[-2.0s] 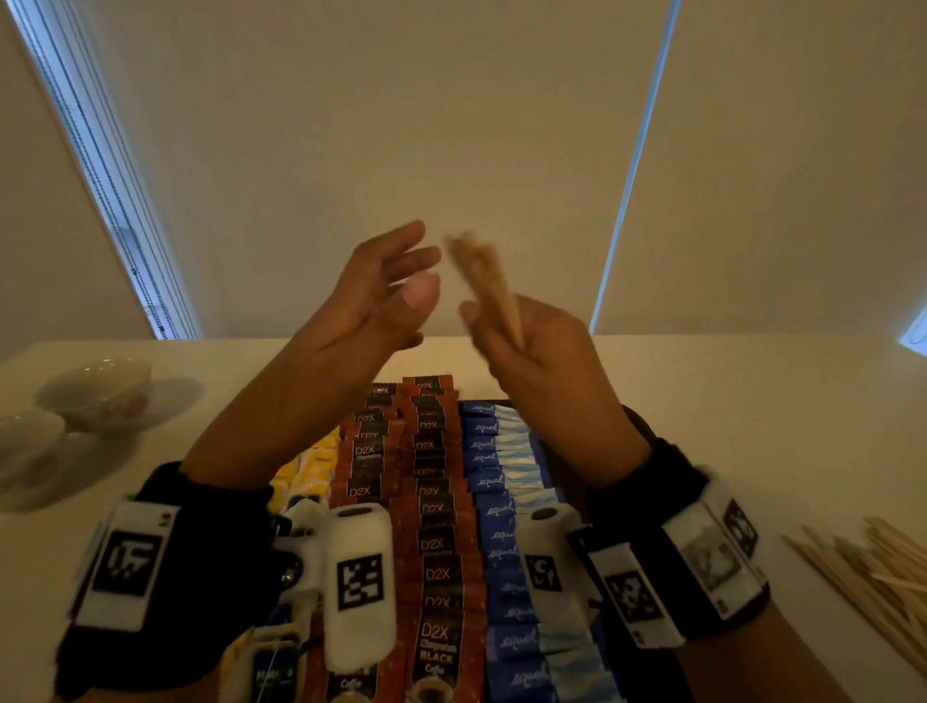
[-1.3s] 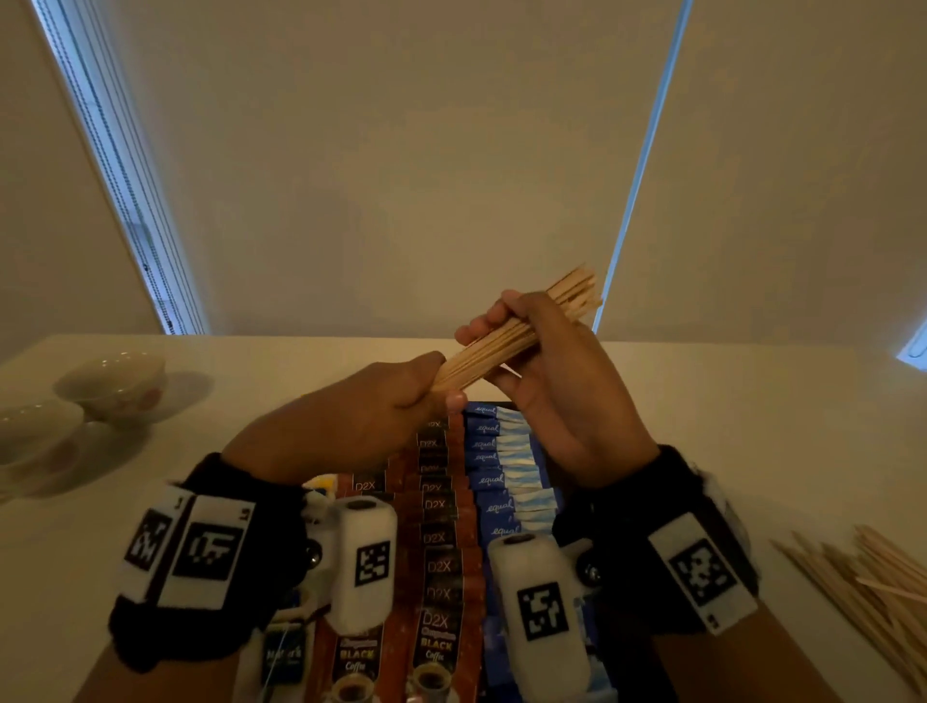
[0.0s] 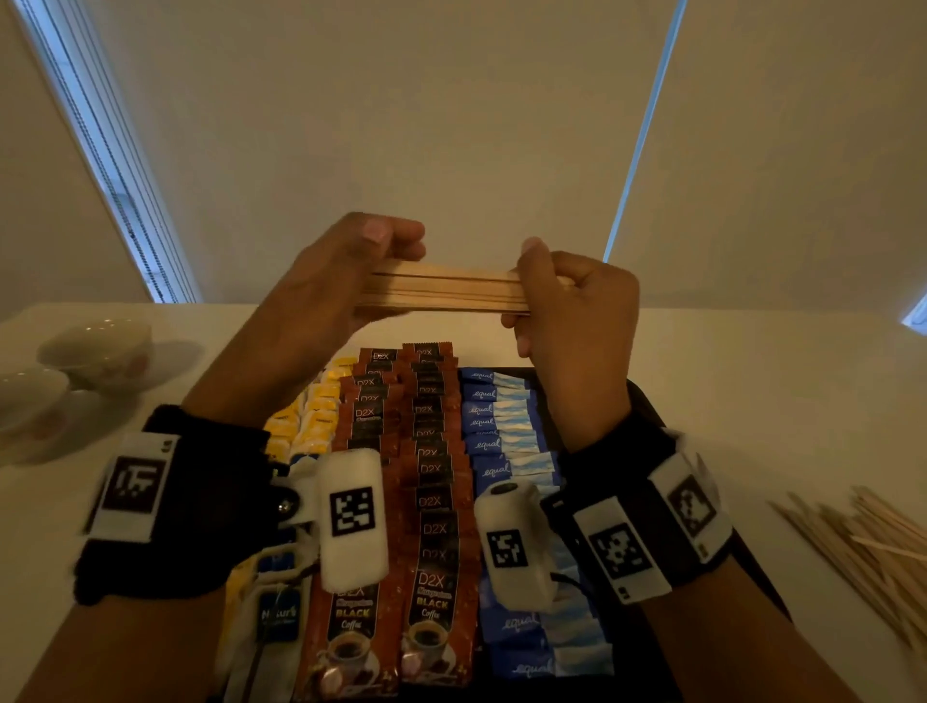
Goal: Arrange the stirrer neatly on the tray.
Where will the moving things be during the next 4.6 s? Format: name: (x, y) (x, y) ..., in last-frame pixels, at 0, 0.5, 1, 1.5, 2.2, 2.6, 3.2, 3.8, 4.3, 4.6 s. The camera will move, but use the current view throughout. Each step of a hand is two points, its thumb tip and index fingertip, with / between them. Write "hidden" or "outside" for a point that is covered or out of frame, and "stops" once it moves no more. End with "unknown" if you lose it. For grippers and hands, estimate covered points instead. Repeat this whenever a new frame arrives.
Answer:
bundle of wooden stirrers: (446, 288) (428, 309) (420, 327) (439, 376) (646, 450) (645, 483) (632, 486) (619, 490) stops
left hand: (387, 219)/(430, 239) (373, 250)/(406, 308) (374, 292)/(375, 347) (440, 313)/(422, 373) (402, 283)/(404, 298) (406, 297)/(407, 310) (419, 311)/(409, 316) (399, 350)/(407, 328) (402, 351)/(400, 323) (409, 355)/(407, 318)
right hand: (534, 238)/(498, 284) (510, 251)/(476, 307) (449, 300)/(475, 341) (439, 403)/(452, 395) (644, 439)/(647, 451) (623, 438)/(635, 425) (600, 482)/(624, 450) (584, 478)/(617, 457) (833, 520)/(913, 491) (870, 537)/outside

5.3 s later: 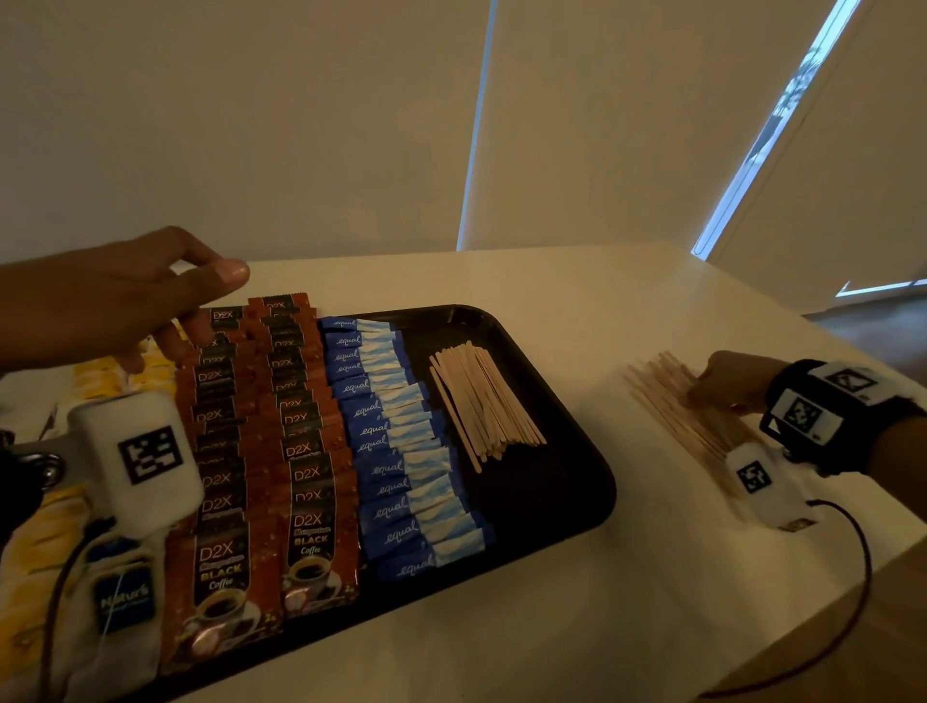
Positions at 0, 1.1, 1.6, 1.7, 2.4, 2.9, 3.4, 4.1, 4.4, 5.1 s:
bundle of wooden stirrers: (692, 406) (686, 329) (472, 219) (456, 224) (562, 349) (533, 275) (347, 262) (401, 215) (376, 214) (362, 239)
left hand: (225, 283)/(232, 273) (211, 274)/(226, 279) (256, 238)/(259, 271) (248, 240)/(253, 271) (211, 267)/(239, 270) (258, 241)/(278, 267) (313, 224)/(333, 211) (390, 341)/(386, 353) (363, 268)/(347, 264) (327, 268)/(349, 269)
right hand: (688, 404)/(716, 403) (674, 330)/(677, 329) (436, 180)/(451, 235) (419, 192)/(438, 244) (536, 370)/(554, 371) (477, 289)/(490, 306) (301, 278)/(348, 316) (368, 150)/(362, 217) (379, 154)/(372, 207) (440, 147)/(429, 173)

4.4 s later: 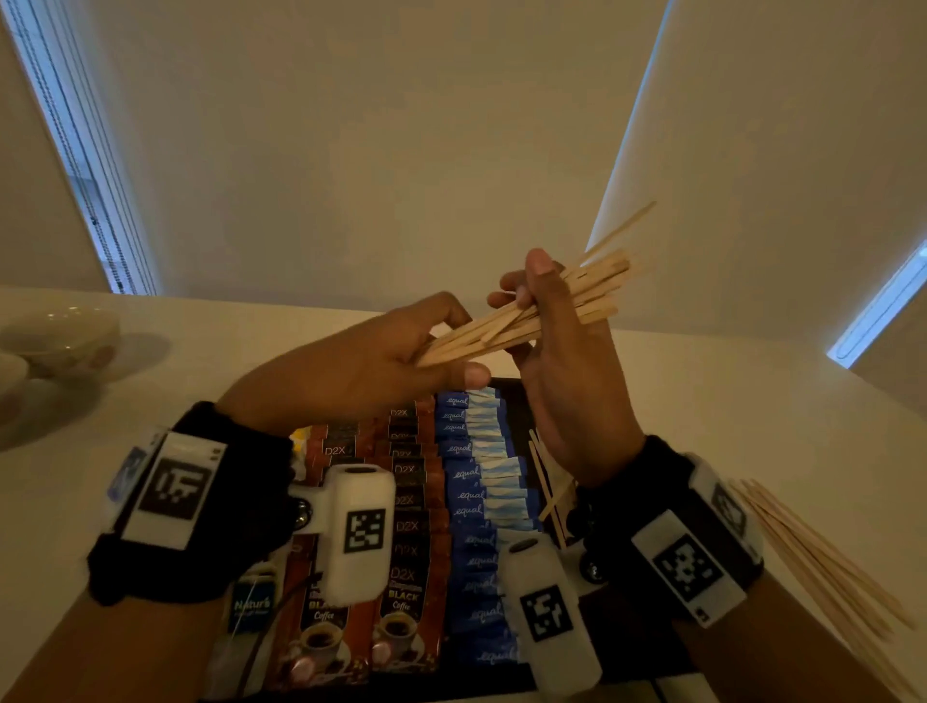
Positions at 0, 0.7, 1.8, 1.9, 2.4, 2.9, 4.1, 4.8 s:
bundle of wooden stirrers: (529, 316) (508, 331) (503, 369) (497, 371) (460, 364) (454, 333) (468, 340) (435, 336)
left hand: (507, 359)/(488, 347) (471, 349)/(485, 349) (468, 385)/(482, 386) (473, 394)/(493, 382) (480, 383)/(482, 359) (416, 263)/(438, 315) (436, 276)/(408, 346) (409, 257)/(404, 322)
right hand: (535, 261)/(523, 306) (588, 256)/(576, 279) (534, 327)/(505, 308) (536, 305)/(488, 334) (501, 318)/(483, 352) (500, 279)/(488, 323) (514, 275)/(482, 329) (453, 293)/(469, 350)

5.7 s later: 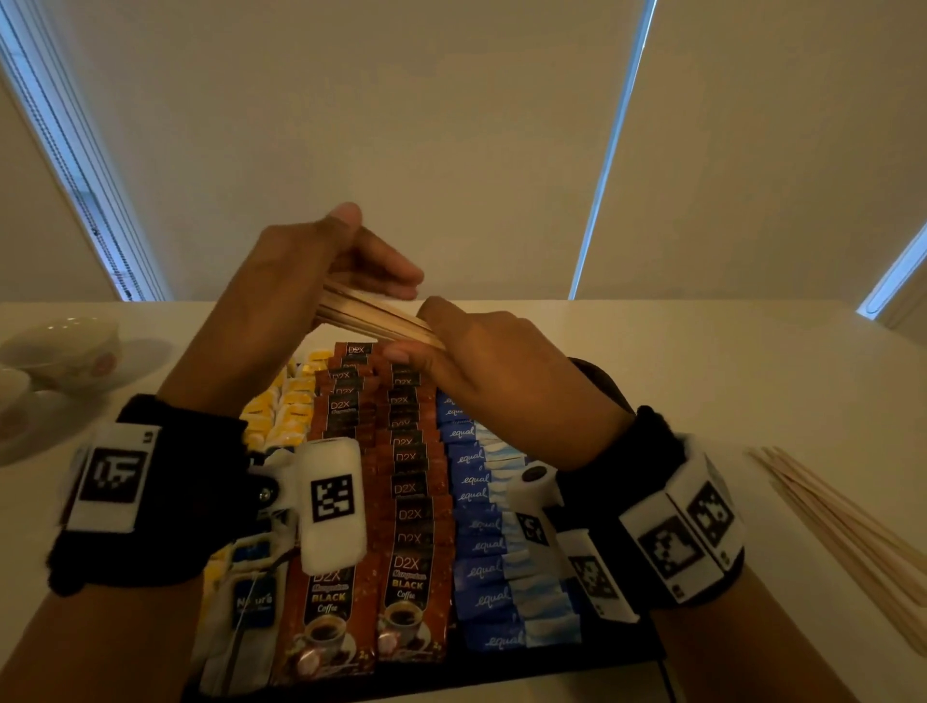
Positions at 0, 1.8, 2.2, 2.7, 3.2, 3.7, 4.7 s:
bundle of wooden stirrers: (384, 322) (599, 466) (599, 467) (592, 468) (591, 469) (594, 471) (593, 477)
left hand: (349, 205)/(406, 272) (395, 265)/(407, 313) (411, 274)/(408, 322) (409, 309)/(405, 337) (408, 317)/(403, 342) (411, 323)/(400, 348) (406, 326)/(398, 349)
right hand: (384, 348)/(405, 322) (572, 407)/(599, 418) (594, 467)/(608, 457) (601, 490)/(608, 462) (607, 496)/(605, 468) (589, 480)/(592, 414) (583, 408)/(579, 382)

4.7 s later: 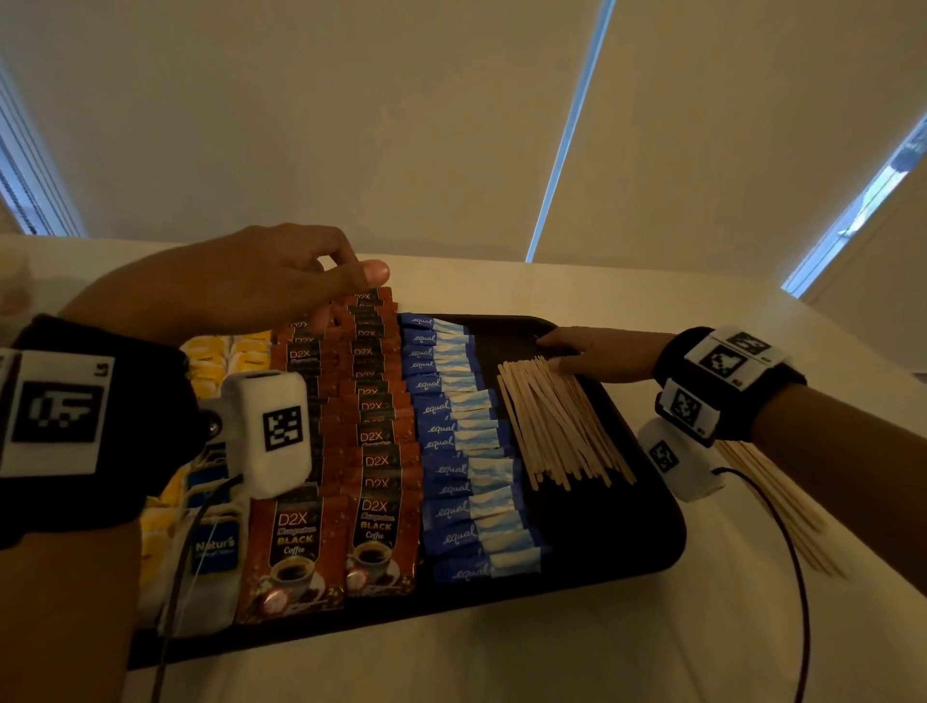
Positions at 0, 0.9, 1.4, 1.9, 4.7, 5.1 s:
right hand: (546, 363)/(542, 340) (610, 511)/(539, 374) (582, 480)/(542, 371) (566, 500)/(529, 367) unknown

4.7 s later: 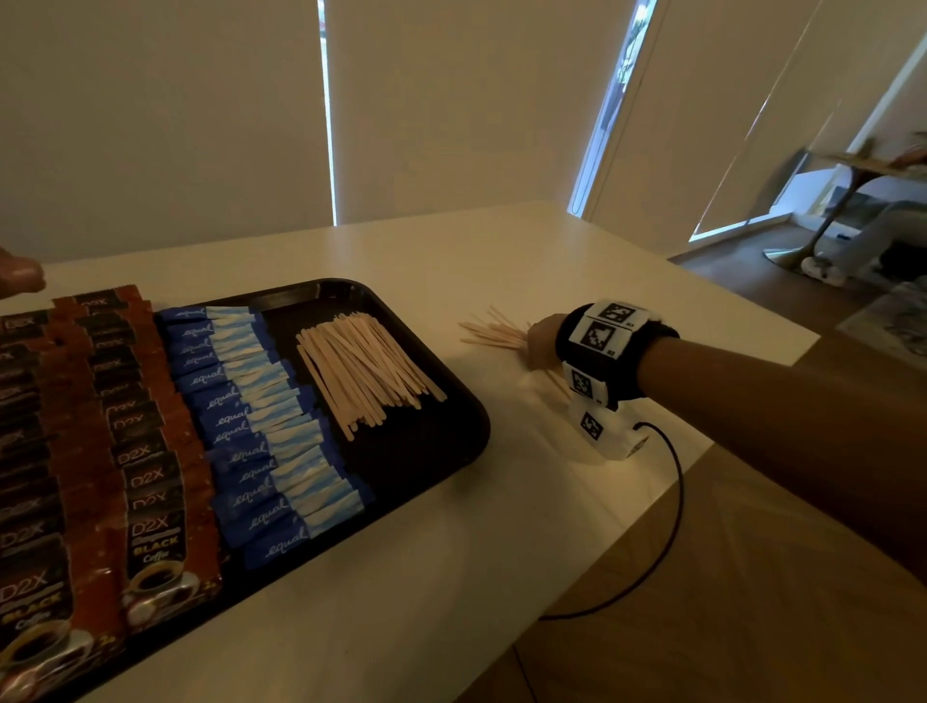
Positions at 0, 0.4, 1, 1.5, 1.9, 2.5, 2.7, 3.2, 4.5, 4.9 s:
thin bundle of wooden stirrers: hidden hidden (522, 286) (71, 4) (40, 14) outside (5, 193) outside outside outside

